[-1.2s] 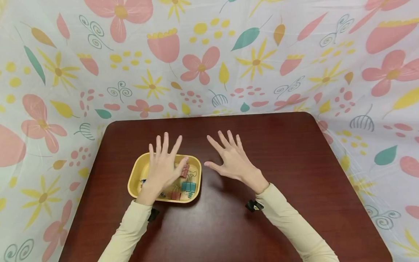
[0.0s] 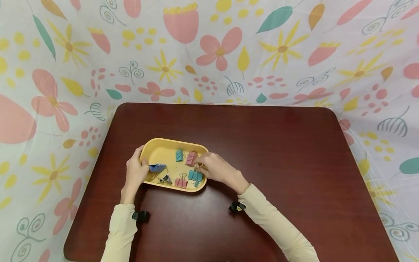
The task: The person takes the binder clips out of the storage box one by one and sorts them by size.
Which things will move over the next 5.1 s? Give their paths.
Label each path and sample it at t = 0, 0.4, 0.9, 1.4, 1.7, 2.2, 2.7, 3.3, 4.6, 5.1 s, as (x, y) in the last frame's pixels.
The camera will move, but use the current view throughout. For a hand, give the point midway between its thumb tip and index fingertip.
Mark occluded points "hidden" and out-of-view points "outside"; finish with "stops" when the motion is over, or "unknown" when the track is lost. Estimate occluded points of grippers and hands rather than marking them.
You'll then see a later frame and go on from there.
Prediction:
large teal binder clip: (195, 175) (196, 176) (198, 163) (211, 149) (218, 146) (222, 149) stops
right hand: (201, 168) (202, 167) (205, 151) (220, 136) (226, 133) (228, 137) (223, 134) (199, 151) (161, 179) (166, 176)

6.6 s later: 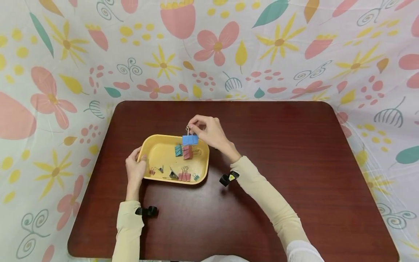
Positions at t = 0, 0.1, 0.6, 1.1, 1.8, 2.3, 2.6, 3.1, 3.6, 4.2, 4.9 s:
large blue binder clip: (190, 139) (193, 138) (213, 135) (231, 132) (244, 142) stops
right hand: (196, 127) (200, 125) (221, 121) (239, 118) (253, 129) (253, 133) (253, 133) (242, 120) (213, 127) (197, 141) (200, 146)

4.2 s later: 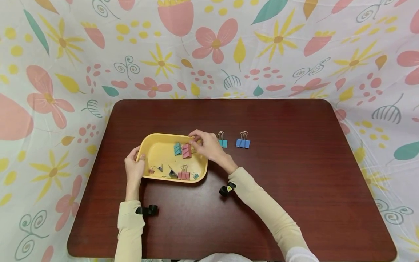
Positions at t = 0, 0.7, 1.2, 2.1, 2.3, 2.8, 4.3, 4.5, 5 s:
large pink binder clip: (187, 151) (190, 154) (195, 150) (230, 127) (238, 127) (259, 130) (266, 144) stops
right hand: (196, 139) (199, 145) (203, 136) (241, 114) (249, 113) (269, 116) (278, 123) (277, 119) (249, 116)

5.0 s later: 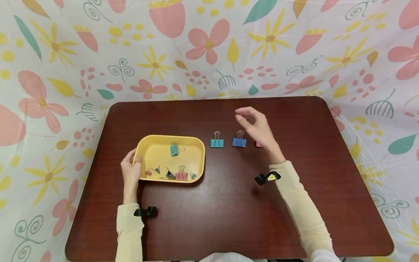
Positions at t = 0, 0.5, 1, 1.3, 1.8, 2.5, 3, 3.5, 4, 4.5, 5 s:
medium teal binder clip: (174, 150) (174, 150) (174, 150) (174, 150) (176, 152) (177, 156) (184, 154) (197, 149) (214, 153) (215, 159) (216, 158)
right hand: (244, 115) (213, 128) (186, 140) (183, 145) (183, 148) (185, 149) (192, 144) (205, 138) (221, 143) (222, 150) (212, 139)

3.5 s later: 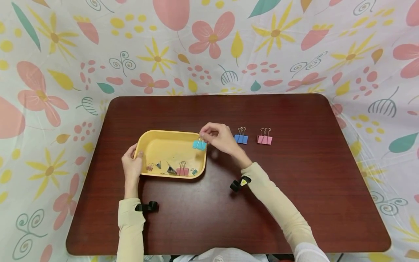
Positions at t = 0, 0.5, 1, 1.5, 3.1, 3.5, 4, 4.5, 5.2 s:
medium teal binder clip: (200, 145) (216, 150) (217, 155) stops
medium pink binder clip: (183, 171) (183, 171) (183, 171) (183, 171) (180, 169) (178, 166) (182, 157) (207, 146) (233, 152)
right hand: (208, 135) (223, 140) (224, 147) (214, 135) (185, 163) (184, 157) (191, 148) (215, 135) (240, 142)

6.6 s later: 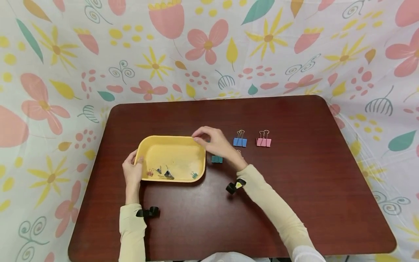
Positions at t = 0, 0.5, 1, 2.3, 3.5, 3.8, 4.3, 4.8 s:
medium blue binder clip: (168, 174) (168, 174) (167, 172) (188, 151) (239, 152) (249, 158) (260, 164) (263, 162)
right hand: (201, 139) (172, 160) (170, 176) (194, 143) (246, 143) (256, 149) (268, 156) (271, 154)

